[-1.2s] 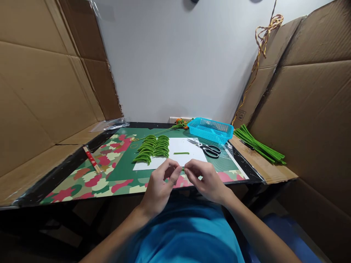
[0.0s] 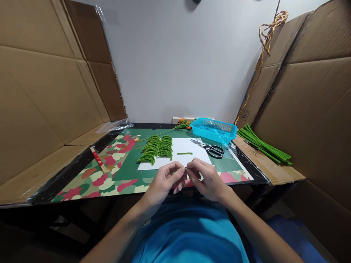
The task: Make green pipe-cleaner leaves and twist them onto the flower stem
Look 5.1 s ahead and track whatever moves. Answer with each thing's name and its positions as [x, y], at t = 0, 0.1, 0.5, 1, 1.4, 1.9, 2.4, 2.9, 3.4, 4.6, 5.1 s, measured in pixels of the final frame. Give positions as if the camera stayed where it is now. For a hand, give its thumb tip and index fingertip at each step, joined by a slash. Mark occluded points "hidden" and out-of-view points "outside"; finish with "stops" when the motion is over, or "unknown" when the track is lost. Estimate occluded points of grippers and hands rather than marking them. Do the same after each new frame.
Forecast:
left hand: [187, 167]/[184, 176] [188, 169]/[185, 178] [186, 168]/[185, 173] [186, 165]/[183, 171] [187, 167]/[185, 172] [185, 168]/[184, 172] [184, 168]/[183, 170] [181, 170]/[182, 173] [181, 164]/[181, 167] [173, 166]/[178, 165] [173, 167]/[176, 169]
right hand: [189, 172]/[187, 176] [188, 170]/[188, 176] [187, 165]/[190, 171] [187, 163]/[188, 169] [187, 167]/[188, 176] [186, 168]/[187, 176] [188, 168]/[187, 175] [187, 170]/[188, 179] [234, 142]/[233, 145] [265, 144]/[263, 143] [262, 145]/[264, 143]

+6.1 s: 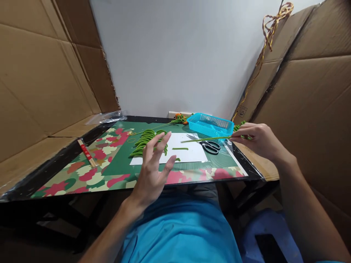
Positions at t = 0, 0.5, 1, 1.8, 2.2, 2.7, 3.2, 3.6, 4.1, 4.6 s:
long green pipe cleaner: [214, 139] [190, 133] [201, 120] [195, 139] [195, 141] [196, 141] [202, 143] [205, 146] [206, 153] [205, 152]
left hand: [173, 155]/[170, 136] [161, 149]/[163, 161] [195, 153]/[199, 164] [198, 164]/[202, 177] [194, 157]/[200, 164] [203, 164]/[201, 172] [203, 165]/[202, 174] [204, 169]/[202, 177] [205, 173]/[203, 183] [206, 175]/[203, 184]
right hand: [230, 137]/[232, 140] [215, 146]/[222, 148] [215, 128]/[210, 139] [198, 130]/[196, 135] [201, 130]/[197, 133] [200, 131]/[197, 135] [205, 132]/[202, 134] [216, 129]/[206, 129] [216, 132]/[208, 135] [214, 132]/[209, 134]

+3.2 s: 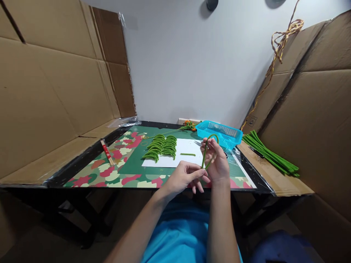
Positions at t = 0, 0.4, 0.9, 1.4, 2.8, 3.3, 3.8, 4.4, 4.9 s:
long green pipe cleaner: [210, 149] [212, 152] [213, 159] [212, 158] [211, 156] [209, 158] [210, 157] [211, 159] [211, 160]
left hand: [209, 170]/[208, 179] [210, 174]/[208, 183] [212, 178]/[209, 188] [212, 180]/[209, 189] [212, 173]/[212, 178] [212, 177]/[211, 184] stops
right hand: [212, 138]/[210, 141] [223, 136]/[214, 136] [223, 139]/[215, 142] [221, 139]/[217, 141] [220, 140]/[221, 140] [216, 142]/[217, 140] [219, 139]/[212, 140] [222, 139]/[216, 143] [219, 139]/[215, 142]

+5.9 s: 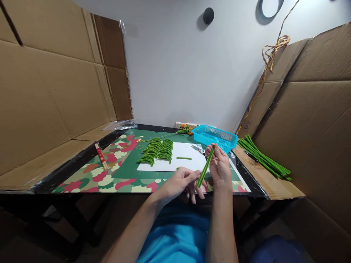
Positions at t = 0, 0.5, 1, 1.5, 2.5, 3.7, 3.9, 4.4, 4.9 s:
long green pipe cleaner: [206, 167] [208, 164] [207, 159] [205, 160] [227, 155] [199, 159] [196, 165] stops
left hand: [203, 172]/[203, 188] [206, 179]/[202, 190] [202, 168]/[196, 180] [199, 166]/[195, 178] [201, 173]/[199, 164] [197, 164]/[193, 169] [198, 167]/[195, 169] [187, 162]/[190, 159] [194, 161]/[193, 162]
right hand: [215, 143]/[213, 145] [218, 144]/[216, 146] [219, 145]/[215, 144] [218, 146]/[216, 146] [245, 150]/[243, 149] [201, 162]/[200, 169] [200, 161]/[199, 164] stops

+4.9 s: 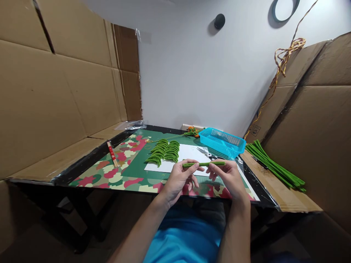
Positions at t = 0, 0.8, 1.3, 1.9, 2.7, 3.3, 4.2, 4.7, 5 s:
long green pipe cleaner: [203, 164] [203, 165] [203, 165] [203, 164] [199, 160] [191, 128] [191, 135] stops
left hand: [201, 164]/[199, 164] [202, 163]/[199, 167] [201, 163]/[199, 165] [199, 161]/[198, 165] [195, 158]/[192, 166] [191, 123]/[186, 129] [192, 133]/[188, 136] stops
right hand: [209, 164]/[206, 168] [208, 165]/[207, 173] [208, 165]/[206, 172] [208, 164]/[206, 172] [199, 162]/[201, 149] [198, 128]/[197, 126] [194, 133]/[201, 135] [192, 137]/[189, 137] [194, 139]/[190, 140]

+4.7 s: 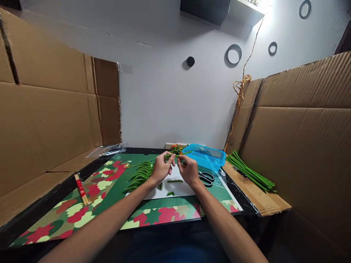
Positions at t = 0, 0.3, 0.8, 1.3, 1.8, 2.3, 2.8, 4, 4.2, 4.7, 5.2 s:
long green pipe cleaner: [178, 156] [178, 156] [178, 158] [178, 158] [177, 161] [178, 165] [177, 160] stops
left hand: [178, 154]/[174, 158] [179, 155]/[176, 159] [180, 158]/[176, 159] [179, 157]/[175, 159] [180, 160]/[177, 161] [180, 161]/[177, 165] [177, 157]/[176, 161] [178, 158]/[176, 162] [180, 159]/[175, 161] stops
right hand: [178, 159]/[175, 159] [179, 160]/[176, 161] [180, 161]/[176, 162] [184, 161]/[179, 160] [179, 165]/[177, 165] [178, 167]/[176, 169] [178, 164]/[177, 158] [179, 164]/[175, 162] [178, 163]/[175, 161] [177, 161]/[175, 159] [178, 160]/[175, 160]

